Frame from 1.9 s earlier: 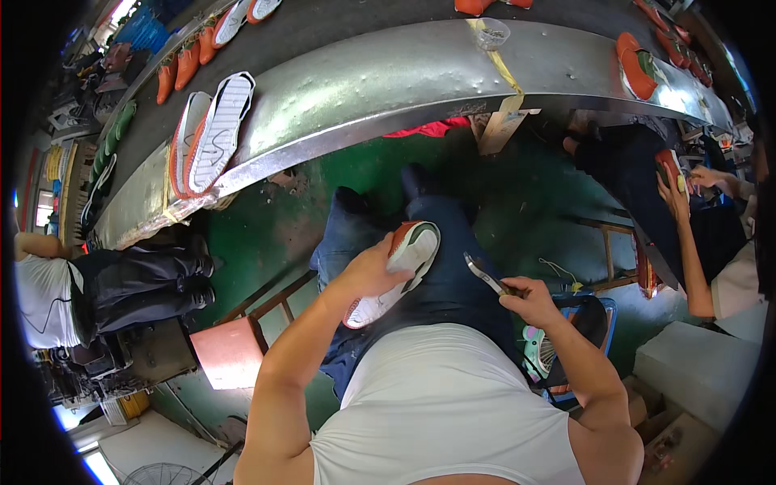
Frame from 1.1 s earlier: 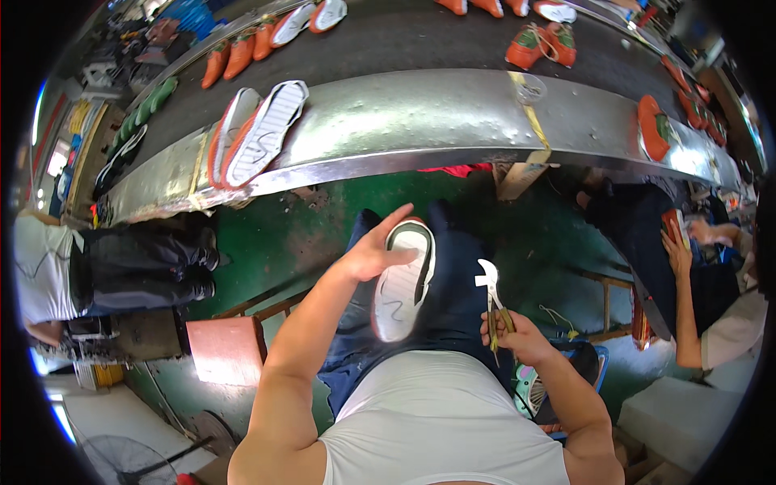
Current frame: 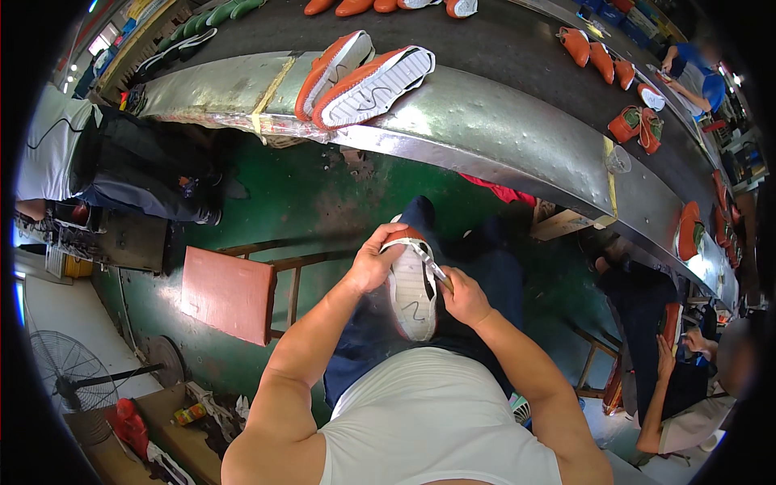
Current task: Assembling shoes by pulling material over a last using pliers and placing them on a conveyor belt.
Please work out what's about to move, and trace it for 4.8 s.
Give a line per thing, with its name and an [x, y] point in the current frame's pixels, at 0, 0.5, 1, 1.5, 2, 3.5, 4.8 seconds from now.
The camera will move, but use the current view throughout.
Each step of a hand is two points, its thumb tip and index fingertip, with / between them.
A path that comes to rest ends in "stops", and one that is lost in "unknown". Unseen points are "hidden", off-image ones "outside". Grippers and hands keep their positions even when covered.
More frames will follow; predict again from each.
metal lasting pliers: [438, 272] [464, 347] [474, 352] [483, 356] [478, 352] [478, 352] [478, 359]
orange shoe on green last: [411, 285] [476, 283] [463, 317] [468, 308] [497, 267] [484, 293] [466, 305]
left hand: [402, 247]/[406, 229] [459, 301]/[471, 242] [452, 285]/[450, 277] [457, 271]/[458, 261] [487, 292]/[506, 242] [478, 248]/[477, 248] [448, 304]/[468, 295]
right hand: [442, 281]/[443, 267] [504, 300]/[472, 323] [476, 307]/[456, 309] [480, 318]/[478, 318] [493, 289]/[517, 239] [491, 319]/[517, 276] [488, 376]/[491, 350]

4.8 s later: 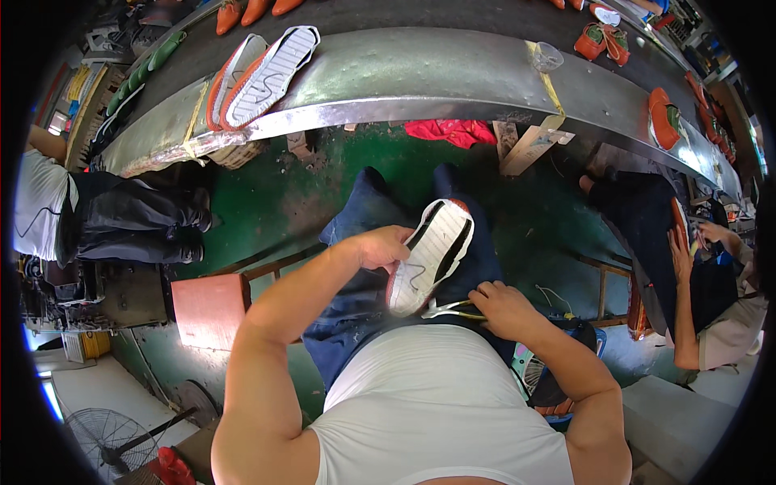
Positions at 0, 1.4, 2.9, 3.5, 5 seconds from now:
metal lasting pliers: [453, 310] [460, 244] [504, 282] [486, 287] [469, 224]
orange shoe on green last: [430, 256] [438, 248] [443, 240] [439, 250] [433, 248]
left hand: [409, 259]/[431, 246] [419, 250]/[419, 229] [424, 258]/[412, 201] [432, 259]/[428, 229] [439, 232]/[429, 223]
right hand: [479, 327]/[474, 298] [478, 270]/[479, 251] [504, 294]/[492, 296] [487, 311]/[487, 301] [475, 253]/[475, 256]

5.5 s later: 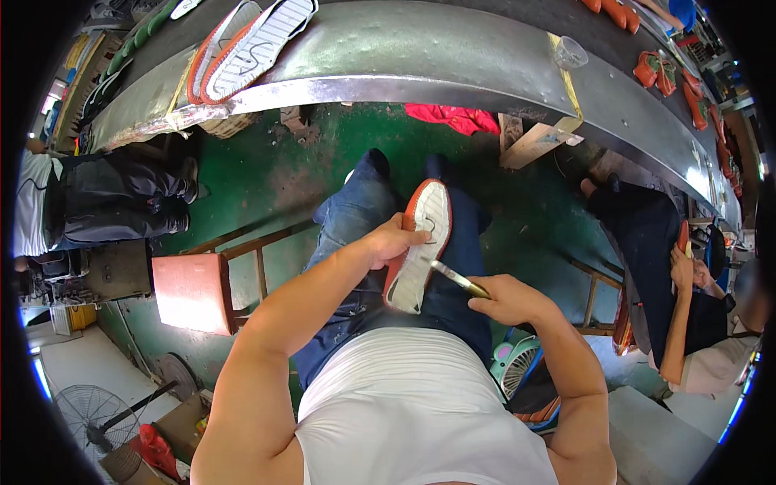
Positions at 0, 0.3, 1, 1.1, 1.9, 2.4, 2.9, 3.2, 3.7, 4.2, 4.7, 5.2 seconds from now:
metal lasting pliers: [457, 279] [436, 285] [449, 311] [450, 309] [472, 268] [468, 255] [465, 223] [467, 203] [467, 202] [457, 242] [483, 253] [455, 282]
orange shoe on green last: [418, 246] [417, 246] [431, 243] [430, 246] [413, 142] outside stops
orange shoe on green last: outside outside outside outside outside outside outside outside outside [307, 69] [413, 253] [411, 256]
left hand: [433, 235]/[419, 226] [432, 236]/[419, 228] [422, 274]/[396, 229] [418, 288]/[396, 245] [386, 184]/[385, 135] outside outside outside outside [296, 92]/[283, 51] [451, 255]/[435, 199] [414, 229]/[411, 183]
right hand: [468, 300]/[474, 294] [452, 306]/[455, 288] [465, 331]/[469, 327] [467, 334]/[471, 336] [474, 281]/[466, 290] [476, 266]/[462, 275] [474, 230]/[459, 243] [474, 199]/[458, 218] [471, 192]/[456, 213] [466, 251]/[450, 266] [484, 264]/[467, 270] [450, 313]/[448, 300]

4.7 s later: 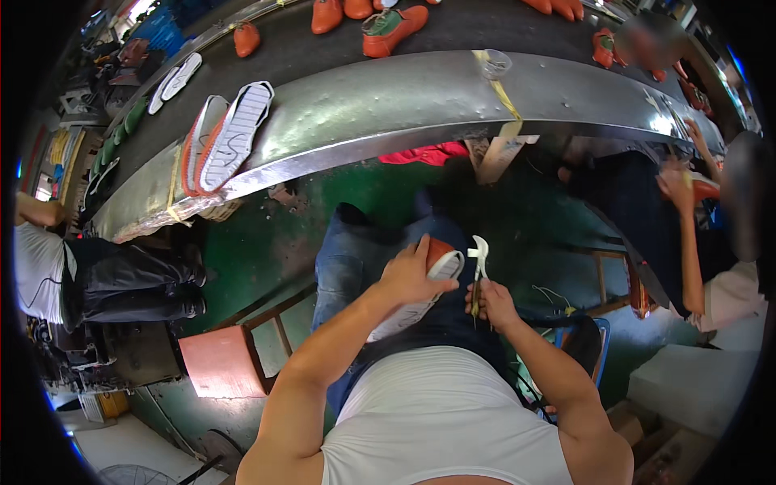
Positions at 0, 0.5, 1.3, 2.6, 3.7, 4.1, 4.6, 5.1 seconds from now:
metal lasting pliers: [479, 272] [455, 303] [433, 288] [481, 361] [456, 256] [467, 262] [448, 316] [450, 297]
orange shoe on green last: [416, 289] [411, 291] [405, 293] [423, 338] [419, 295] [424, 299] [435, 297] [431, 289]
left hand: [449, 281]/[423, 236] [407, 267]/[395, 228] [396, 267]/[392, 236] [422, 361]/[433, 346] [404, 269]/[404, 269] [406, 322]/[424, 287] [417, 317]/[413, 290] [407, 296]/[404, 280]
right hand: [483, 281]/[470, 290] [458, 331]/[454, 320] [450, 312]/[455, 294] [444, 343]/[453, 328] [434, 283]/[441, 275] [461, 301]/[464, 287] [470, 334]/[468, 317] [468, 320]/[469, 304]

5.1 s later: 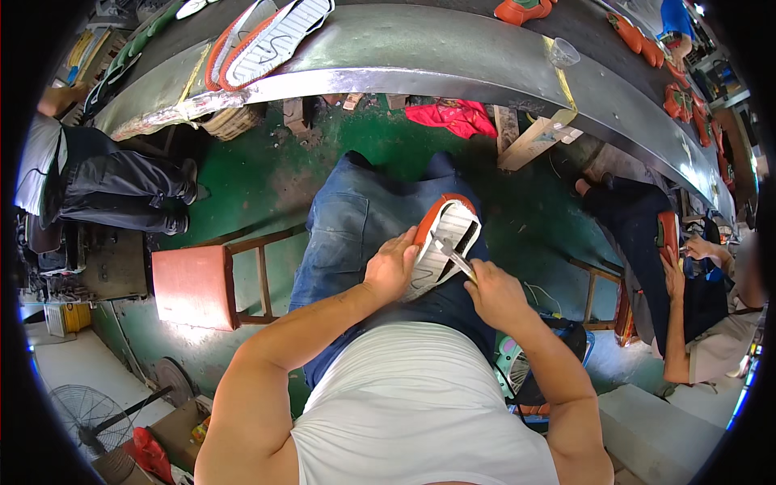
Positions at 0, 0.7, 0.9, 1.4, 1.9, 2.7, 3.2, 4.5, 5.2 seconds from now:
metal lasting pliers: [457, 259] [466, 244] [455, 273] [496, 270] [465, 274] [448, 246] [462, 252] [451, 298] [474, 267]
orange shoe on green last: [438, 246] [438, 248] [439, 250] [446, 229] [437, 246] [428, 240] [431, 239] [436, 247] [434, 185]
left hand: [412, 247]/[411, 230] [415, 275]/[413, 240] [412, 286]/[402, 242] [458, 234]/[464, 155] [417, 257]/[417, 248] [421, 237]/[414, 215] [424, 243]/[432, 213] [423, 276]/[413, 239] [406, 213]/[413, 169]
right hand: [470, 288]/[475, 272] [471, 268]/[481, 267] [461, 284]/[471, 283] [483, 296]/[482, 287] [475, 296]/[474, 267] [461, 272]/[465, 258] [463, 272]/[457, 275] [465, 312]/[471, 311] [479, 277]/[470, 290]

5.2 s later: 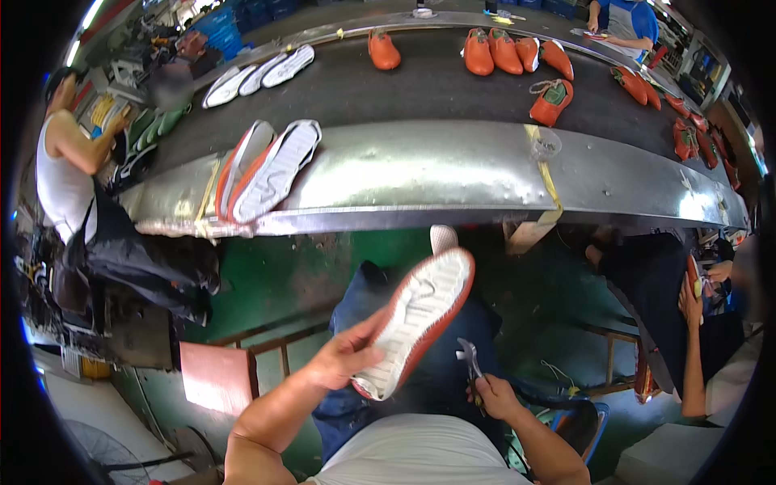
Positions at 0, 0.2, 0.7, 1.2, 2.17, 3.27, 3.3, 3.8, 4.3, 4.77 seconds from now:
metal lasting pliers: [473, 370] [467, 356] [464, 320] [461, 309] [492, 332] [513, 311] [516, 308] [426, 389] [393, 378] [385, 369]
orange shoe on green last: [413, 323] [426, 158] [463, 89] stops
orange shoe on green last: [383, 50] [383, 50] [383, 50] [393, 46] [419, 368] [432, 371] [430, 370] [368, 384] [344, 388] [344, 384]
left hand: [387, 352]/[397, 306] [411, 168]/[412, 143] [434, 81]/[437, 69] [403, 69]/[392, 53] [405, 378]/[409, 343] [459, 362]/[464, 329] [456, 361]/[461, 328] [380, 369]/[377, 316] [351, 355]/[350, 325] [343, 352]/[349, 322]
right hand: [477, 379]/[471, 390] [473, 364]/[466, 377] [471, 325]/[457, 338] [467, 292]/[453, 315] [465, 361]/[477, 349] [497, 331]/[500, 319] [500, 328]/[502, 318] [431, 420]/[425, 396] [392, 398]/[390, 389] [400, 391]/[404, 376]

